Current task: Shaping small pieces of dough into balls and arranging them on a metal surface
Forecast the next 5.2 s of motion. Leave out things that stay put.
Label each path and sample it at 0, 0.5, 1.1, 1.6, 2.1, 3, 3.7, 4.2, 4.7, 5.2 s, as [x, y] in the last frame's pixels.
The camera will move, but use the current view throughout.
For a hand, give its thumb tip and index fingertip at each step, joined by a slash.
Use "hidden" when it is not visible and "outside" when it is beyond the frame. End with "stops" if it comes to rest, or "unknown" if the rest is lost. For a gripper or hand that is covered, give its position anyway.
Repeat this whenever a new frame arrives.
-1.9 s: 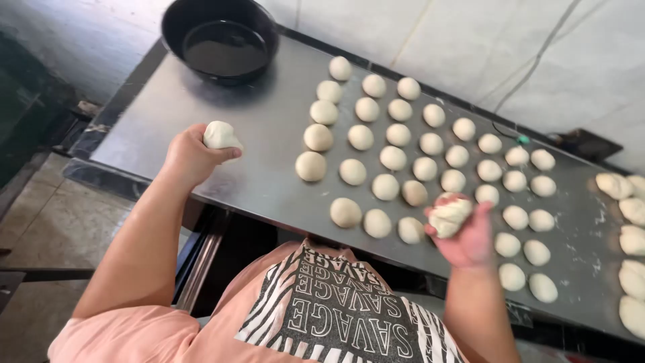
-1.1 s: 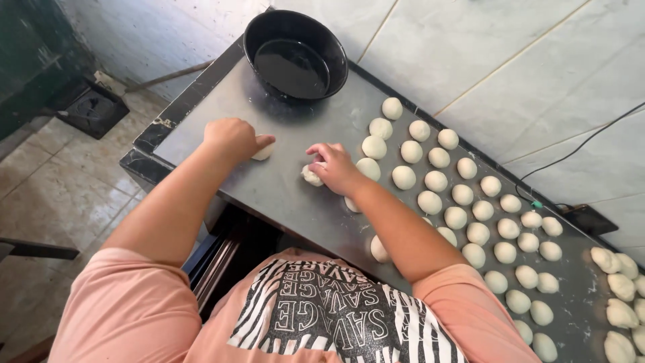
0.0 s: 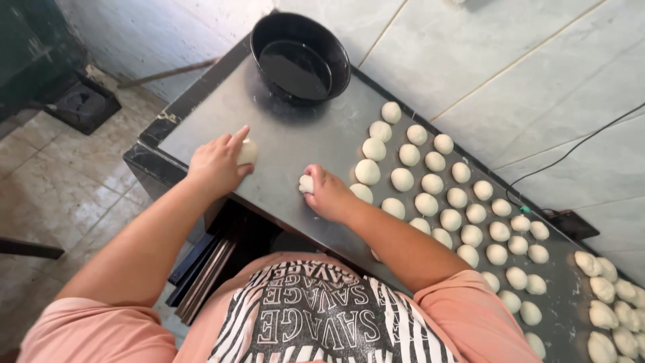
dough piece: [245, 152] [238, 137] [251, 122] [235, 130] [231, 136] [237, 168] hidden hidden [237, 120] [242, 129]
dough piece: [306, 185] [291, 159] [293, 132] [304, 152] [302, 156] [291, 191] [286, 129] [285, 139] [284, 134] [285, 145]
left hand: [252, 168]/[246, 128] [239, 151]/[233, 126] [259, 126]/[257, 117] [247, 142]/[235, 122] [245, 144]/[231, 127] [238, 183]/[238, 163] [248, 128]/[233, 107] [248, 135]/[228, 112] [253, 134]/[236, 109] [257, 140]/[242, 116]
right hand: [307, 195]/[308, 174] [280, 175]/[293, 158] [286, 132]/[297, 128] [296, 155]/[308, 132] [296, 161]/[301, 144] [291, 211]/[283, 184] [275, 133]/[287, 110] [274, 138]/[286, 117] [269, 140]/[281, 118] [270, 148]/[280, 128]

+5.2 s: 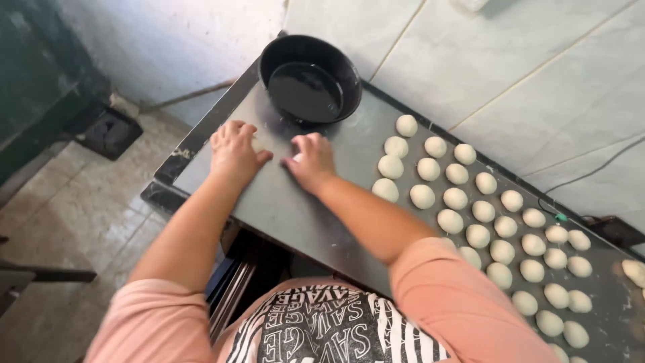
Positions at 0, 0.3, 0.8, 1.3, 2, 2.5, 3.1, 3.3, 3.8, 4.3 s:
dough piece: [255, 145] [261, 177] [267, 183] [271, 185] [266, 160] [264, 177] [261, 160] [277, 157] [333, 187] [603, 333]
dough piece: [298, 158] [305, 198] [307, 200] [308, 199] [319, 169] [313, 180] [310, 173] [337, 195] [423, 263] outside
left hand: [270, 155]/[254, 132] [256, 191]/[266, 173] [264, 193]/[275, 176] [271, 196]/[274, 180] [276, 173]/[268, 148] [270, 188]/[270, 166] [272, 171]/[255, 148] [281, 163]/[284, 147] [342, 200]/[334, 180] [602, 345]/[613, 334]
right hand: [284, 162]/[293, 141] [306, 210]/[301, 190] [311, 211]/[304, 195] [310, 210]/[306, 192] [308, 181]/[327, 161] [306, 193]/[324, 175] [300, 178]/[321, 159] [284, 175]/[289, 175] [420, 274]/[416, 252] outside

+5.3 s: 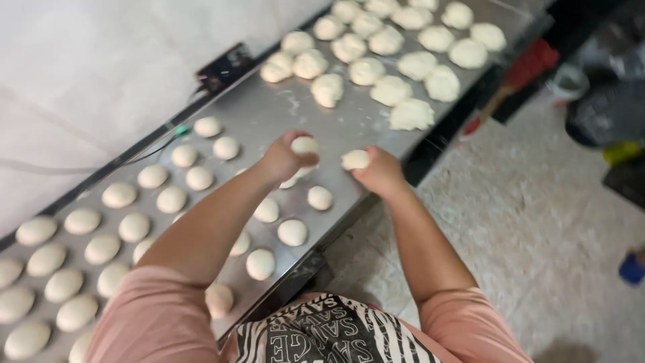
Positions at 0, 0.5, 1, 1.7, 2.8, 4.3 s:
dough piece: [304, 147] outside outside outside stops
dough piece: [355, 159] [236, 191] outside outside outside hidden
left hand: [320, 159]/[310, 138] outside outside outside outside outside
right hand: [351, 171]/[361, 153] [222, 207]/[228, 184] outside outside outside outside

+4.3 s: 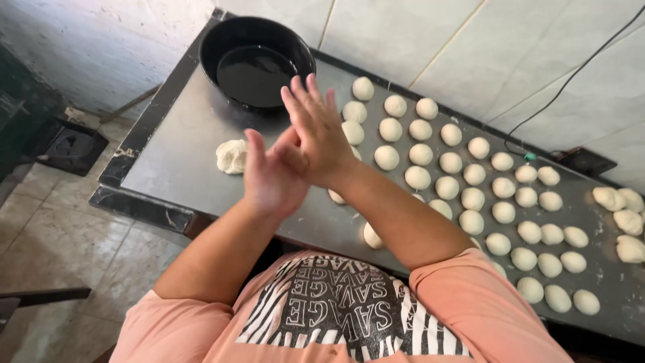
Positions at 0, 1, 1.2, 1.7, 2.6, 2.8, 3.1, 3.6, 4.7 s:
dough piece: [233, 156] [217, 131] [225, 159] [216, 155] [231, 162] [204, 176] hidden hidden hidden
dough piece: hidden [286, 165] [265, 176] [267, 173] [254, 201] [282, 192] [270, 180] [249, 159] hidden
left hand: [236, 121]/[319, 103] [225, 130]/[210, 127] [237, 162]/[216, 159] [213, 145]/[191, 131] [230, 181]/[239, 154] [214, 187]/[199, 172] [241, 150]/[236, 136] [245, 141]/[234, 132] [246, 155]/[231, 131]
right hand: [276, 149]/[285, 89] [274, 175]/[287, 157] [263, 194]/[270, 181] [269, 157]/[265, 165] [255, 223]/[252, 198] [281, 207]/[286, 186] [240, 190]/[247, 173] [247, 171]/[253, 151] [247, 160]/[253, 149]

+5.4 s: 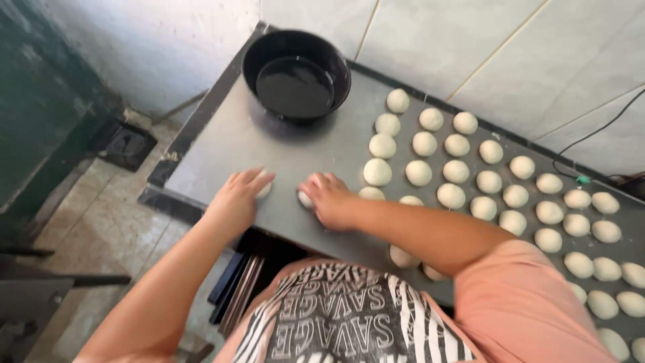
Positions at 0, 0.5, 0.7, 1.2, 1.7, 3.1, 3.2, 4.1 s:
dough piece: [263, 187] [267, 184] [248, 171] [252, 171] [251, 184] [258, 193] [246, 190] [262, 188]
dough piece: [305, 198] [298, 196] [305, 170] [306, 177] [304, 182] [301, 202] [311, 197] hidden
left hand: [251, 200]/[272, 180] [262, 197]/[274, 179] [259, 181]/[245, 164] [261, 183]/[244, 168] [261, 191]/[247, 176] [262, 205]/[266, 184] [252, 202]/[242, 183] [262, 201]/[274, 180]
right hand: [312, 207]/[303, 190] [310, 210]/[295, 191] [304, 181]/[309, 159] [304, 193]/[309, 166] [301, 194]/[306, 172] [308, 214]/[295, 194] [312, 210]/[309, 188] [290, 199]/[284, 192]

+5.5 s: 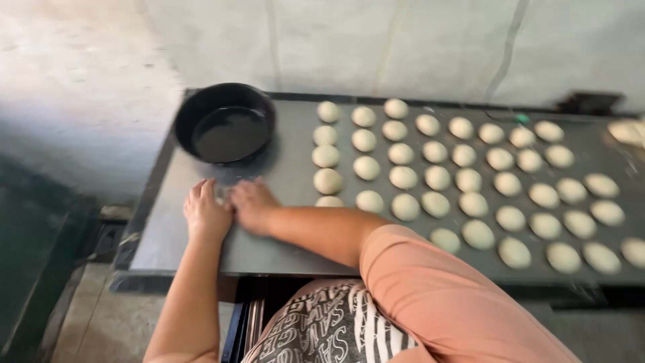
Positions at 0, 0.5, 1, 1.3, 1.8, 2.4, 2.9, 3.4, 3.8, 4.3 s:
dough piece: [220, 196] [207, 203] [334, 189] [436, 178] [620, 162] [589, 133] [592, 137] stops
dough piece: hidden hidden [374, 239] [640, 256] outside [597, 166] stops
dough piece: [625, 132] [625, 132] [625, 132] [625, 132] [625, 132] [625, 132] [627, 127] outside [458, 202] [263, 254]
dough piece: hidden outside outside outside outside outside outside outside outside [620, 240]
right hand: [229, 216]/[235, 206] [225, 219]/[222, 192] [383, 243]/[359, 222] outside/[634, 237] outside [609, 161]/[615, 154] outside [638, 180]/outside outside outside/[609, 213]

